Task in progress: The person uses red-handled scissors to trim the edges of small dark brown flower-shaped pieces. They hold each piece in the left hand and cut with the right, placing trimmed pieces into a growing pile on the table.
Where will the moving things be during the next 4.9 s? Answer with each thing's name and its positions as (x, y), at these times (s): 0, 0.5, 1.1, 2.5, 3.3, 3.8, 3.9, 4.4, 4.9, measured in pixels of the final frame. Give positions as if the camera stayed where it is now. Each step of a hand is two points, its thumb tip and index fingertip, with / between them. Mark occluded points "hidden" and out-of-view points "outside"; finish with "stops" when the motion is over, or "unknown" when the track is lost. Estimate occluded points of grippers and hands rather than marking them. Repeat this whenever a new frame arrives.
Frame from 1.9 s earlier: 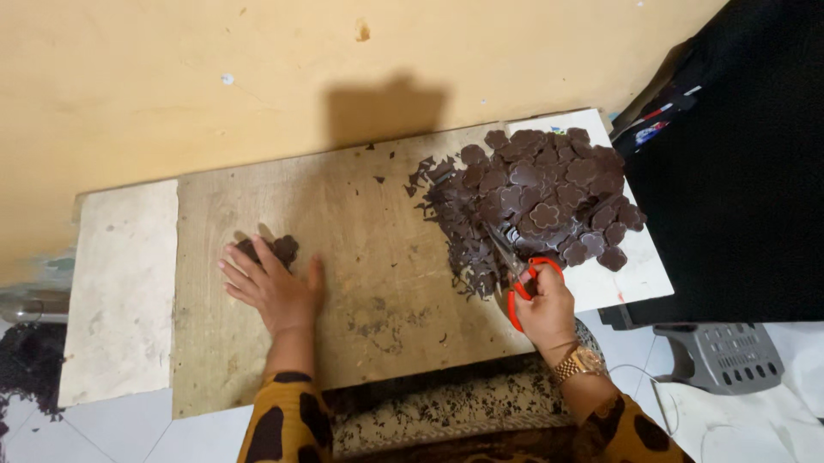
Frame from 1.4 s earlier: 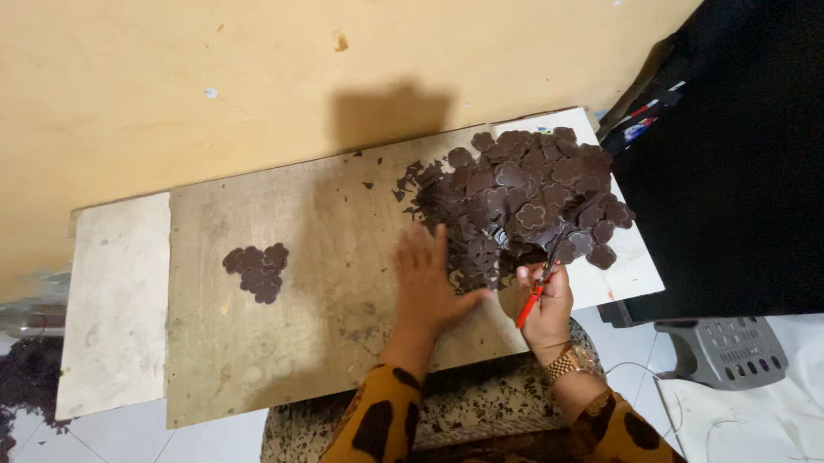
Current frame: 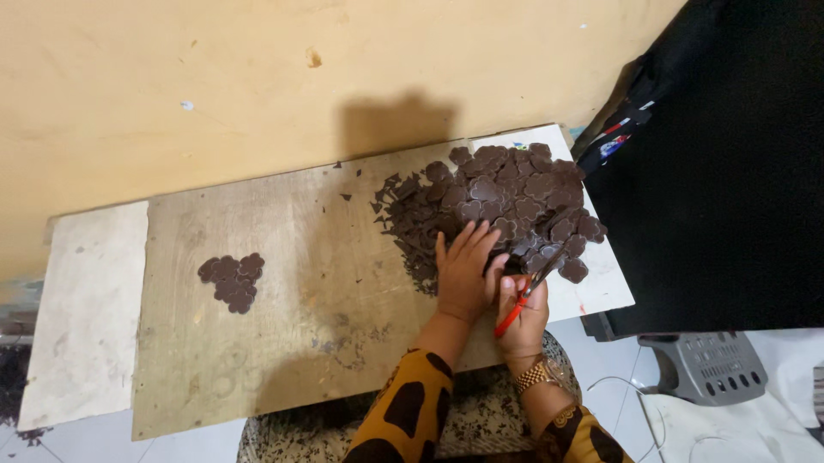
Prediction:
red-handled scissors: (527, 289) (522, 288) (518, 281) (531, 255) (503, 329) (481, 356) stops
dark brown flower-shaped piece: (471, 211) (471, 211) (474, 222) (434, 268) (434, 299) (441, 298) (443, 299) stops
left hand: (503, 254)/(495, 227) (497, 248)/(498, 232) (461, 225)/(470, 223) (425, 290)/(431, 276) (431, 323)/(440, 309) (438, 318)/(439, 304) (443, 320)/(442, 304) (443, 325)/(444, 311) (445, 324)/(446, 312)
right hand: (505, 274)/(514, 279) (501, 275)/(511, 282) (493, 270)/(507, 277) (461, 280)/(487, 280) (458, 361)/(469, 343) (452, 383)/(441, 364) (455, 382)/(442, 360) (458, 383)/(444, 373) (468, 379)/(445, 371)

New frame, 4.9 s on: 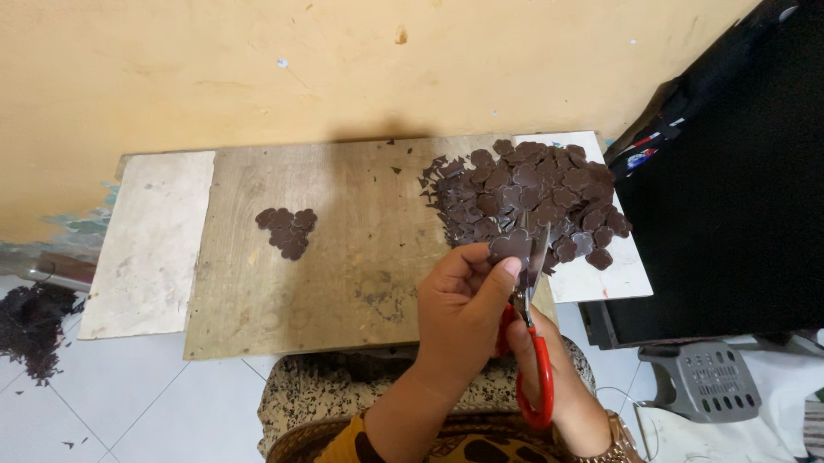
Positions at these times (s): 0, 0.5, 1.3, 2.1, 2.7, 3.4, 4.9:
red-handled scissors: (525, 304) (524, 303) (517, 303) (514, 303) (518, 313) (518, 311) (521, 321)
dark brown flower-shaped piece: (510, 248) (508, 249) (497, 252) (491, 256) (503, 265) (497, 269) (503, 284)
left hand: (510, 265)/(510, 256) (508, 266)/(507, 259) (498, 268)/(497, 247) (492, 261)/(485, 240) (504, 273)/(499, 258) (499, 278)/(495, 258) (500, 287)/(488, 279)
right hand: (518, 322)/(488, 324) (524, 323)/(495, 334) (519, 332)/(499, 340) (510, 328)/(494, 333) (525, 341)/(488, 335) (524, 336)/(496, 340) (534, 344)/(499, 349)

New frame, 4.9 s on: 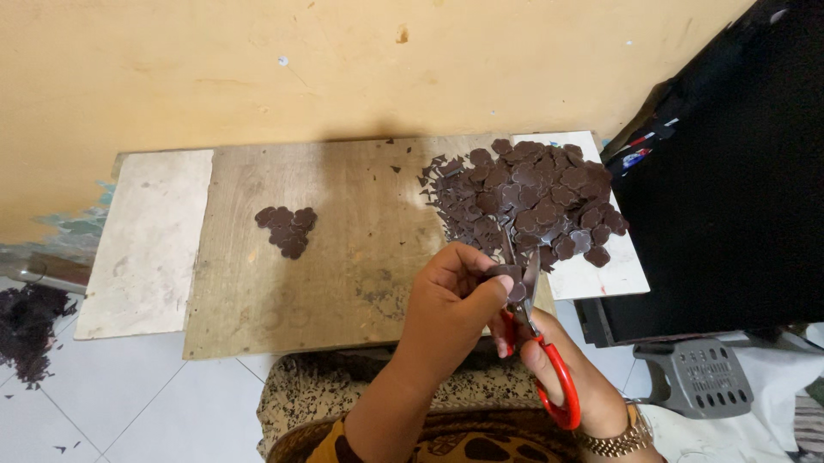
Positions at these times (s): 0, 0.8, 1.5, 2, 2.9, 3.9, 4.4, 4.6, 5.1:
red-handled scissors: (523, 316) (512, 310) (513, 308) (513, 307) (501, 308) (506, 306) stops
dark brown flower-shaped piece: (506, 279) (505, 281) (503, 280) (498, 282) (478, 268) (484, 267) stops
left hand: (503, 283)/(491, 275) (497, 281)/(482, 276) (495, 280)/(483, 273) (490, 279)/(475, 272) (483, 273)/(476, 263) (486, 269)/(479, 264) (485, 266)/(475, 261) stops
right hand: (537, 339)/(501, 345) (517, 328)/(481, 322) (512, 326)/(490, 327) (512, 328)/(500, 339) (507, 332)/(482, 332) (505, 326)/(487, 330) (503, 323)/(486, 328) (502, 318)/(489, 332) (503, 319)/(489, 335)

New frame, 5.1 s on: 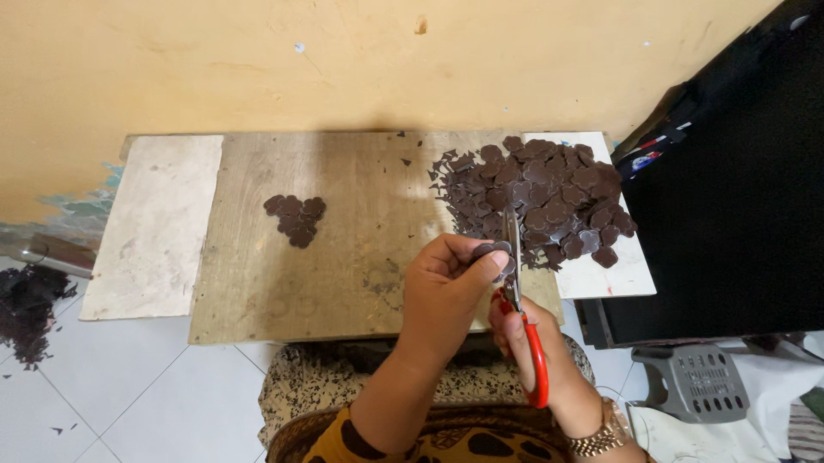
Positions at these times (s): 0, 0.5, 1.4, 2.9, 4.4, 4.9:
right hand: (514, 315)/(497, 331) (514, 318)/(501, 332) (518, 317)/(515, 340) (519, 332)/(504, 337) (518, 327)/(524, 344) (520, 330)/(513, 340)

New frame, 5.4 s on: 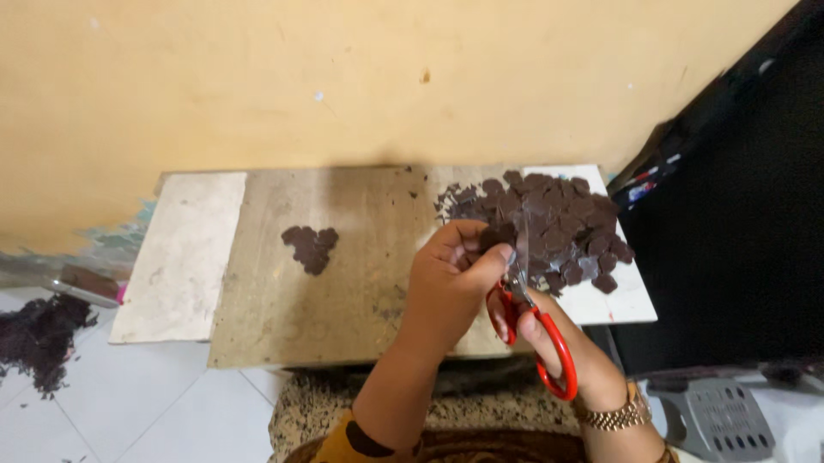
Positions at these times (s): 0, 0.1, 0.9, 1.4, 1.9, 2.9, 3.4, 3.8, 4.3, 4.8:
red-handled scissors: (520, 293) (521, 294) (540, 323) (530, 329) (523, 331) (517, 330) (509, 327) (504, 326) (519, 333) (522, 333)
dark brown flower-shaped piece: (498, 239) (501, 241) (517, 284) (493, 266) (493, 273) (509, 273) (501, 271) (497, 270) (508, 279) (518, 278)
left hand: (501, 250)/(494, 239) (505, 253)/(498, 245) (515, 288)/(509, 284) (491, 283)/(491, 256) (491, 289)/(494, 273) (488, 283)/(483, 275) (480, 279)/(477, 273) (475, 275)/(471, 270) (485, 288)/(476, 280) (495, 290)/(484, 281)
right hand: (530, 317)/(507, 330) (532, 319)/(506, 333) (552, 344)/(516, 350) (537, 351)/(517, 358) (527, 358)/(518, 366) (532, 349)/(496, 353) (508, 358)/(499, 359) (502, 348)/(490, 352) (515, 368)/(504, 364) (530, 365)/(512, 367)

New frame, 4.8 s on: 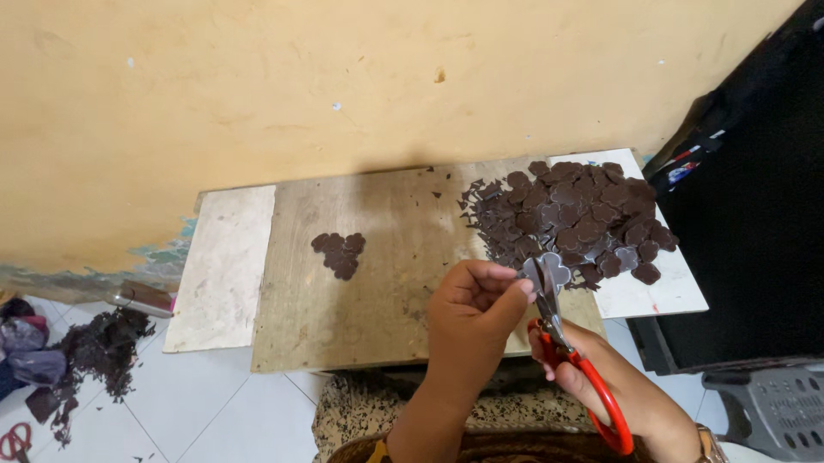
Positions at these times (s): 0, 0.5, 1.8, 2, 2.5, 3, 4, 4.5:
red-handled scissors: (554, 329) (554, 329) (554, 328) (555, 328) (552, 327) (551, 325) (607, 273) (580, 259)
dark brown flower-shaped piece: (546, 273) (548, 275) (552, 276) (552, 276) (549, 274) (548, 274) (525, 263) (507, 262)
left hand: (522, 287)/(511, 278) (530, 290)/(517, 284) (527, 290)/(511, 284) (529, 288)/(511, 285) (526, 287)/(511, 284) (527, 288)/(510, 285) (507, 275)/(506, 266) (502, 273)/(497, 263)
right hand: (563, 363)/(547, 364) (565, 362)/(545, 358) (572, 362)/(553, 367) (573, 359)/(554, 366) (566, 354)/(553, 366) (570, 362)/(544, 363) (540, 295)/(560, 299) (520, 281)/(544, 282)

